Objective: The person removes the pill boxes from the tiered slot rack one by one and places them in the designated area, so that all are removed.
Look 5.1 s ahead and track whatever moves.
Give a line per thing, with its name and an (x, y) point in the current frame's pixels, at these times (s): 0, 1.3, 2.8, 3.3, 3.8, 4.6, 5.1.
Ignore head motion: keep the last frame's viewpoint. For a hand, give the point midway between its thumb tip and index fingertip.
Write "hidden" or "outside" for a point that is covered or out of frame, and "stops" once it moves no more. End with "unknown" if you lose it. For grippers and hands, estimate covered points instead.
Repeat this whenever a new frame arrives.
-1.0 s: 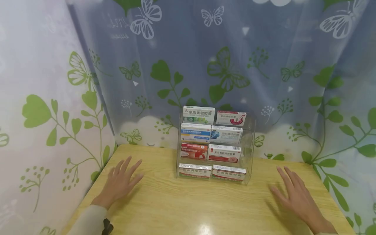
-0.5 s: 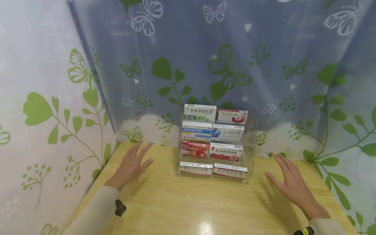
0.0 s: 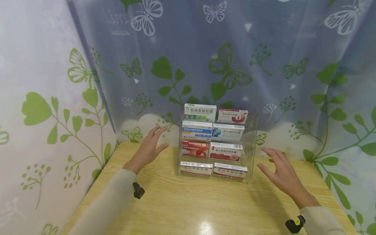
white, magenta and green pill box: (230, 171) (230, 171) (199, 188) (185, 191) (182, 191) stops
left hand: (168, 135) (183, 134) stops
right hand: (256, 155) (233, 167) (206, 177) (193, 178) (190, 178) (197, 171) (210, 161)

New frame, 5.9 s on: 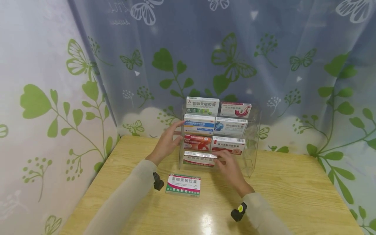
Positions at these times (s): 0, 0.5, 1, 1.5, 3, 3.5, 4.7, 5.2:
white, magenta and green pill box: (200, 159) (209, 161) (219, 182) (220, 190) stops
white pill box with red band: (228, 145) (228, 145) (228, 145) (228, 145) (228, 145) (228, 145) (228, 142) (245, 154)
right hand: (211, 155) (221, 155) (231, 173) (230, 179) (233, 171) (239, 150) (240, 138) (258, 146)

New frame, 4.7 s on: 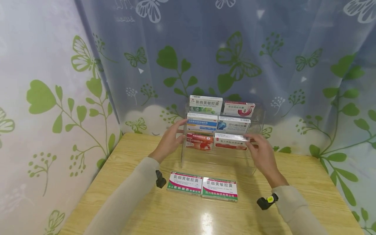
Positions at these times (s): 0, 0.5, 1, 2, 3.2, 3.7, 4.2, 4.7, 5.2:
white pill box with red band: (231, 142) (248, 154) (263, 183) (257, 193) stops
right hand: (243, 138) (261, 146) (270, 171) (263, 182) (250, 149) (226, 139) (213, 138) (208, 140) (215, 134)

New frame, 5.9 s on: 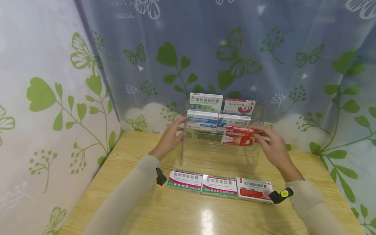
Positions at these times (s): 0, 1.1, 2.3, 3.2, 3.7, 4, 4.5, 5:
red pill box: (239, 136) (287, 170) (290, 195) stops
right hand: (248, 131) (293, 159) (291, 180) (294, 176) (289, 153) (281, 138) (257, 120) (243, 119)

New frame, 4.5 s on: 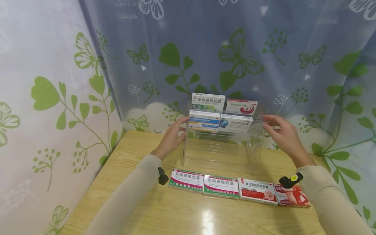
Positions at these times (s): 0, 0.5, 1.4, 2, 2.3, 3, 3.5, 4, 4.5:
white pill box with blue head picture: (236, 123) (236, 124) (241, 121) (249, 130) (242, 159) (206, 202) (187, 207) (179, 205) (179, 204)
right hand: (259, 121) (245, 119) (250, 115) (260, 124) (252, 149) (218, 188) (200, 193) (194, 193) (191, 206)

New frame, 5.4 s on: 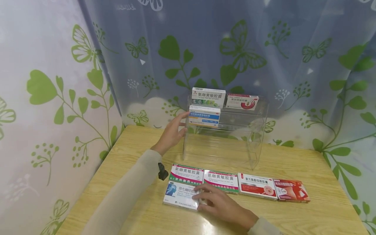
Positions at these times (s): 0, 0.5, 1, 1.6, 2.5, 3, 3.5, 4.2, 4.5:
white pill box with blue and orange stripes: (204, 116) (204, 116) (204, 116) (204, 116) (204, 116) (212, 109) (222, 124) (218, 178) (218, 196)
right hand: (194, 199) (194, 198) (203, 165) (216, 120) (216, 113) (225, 107) (236, 120) (232, 167) (230, 182)

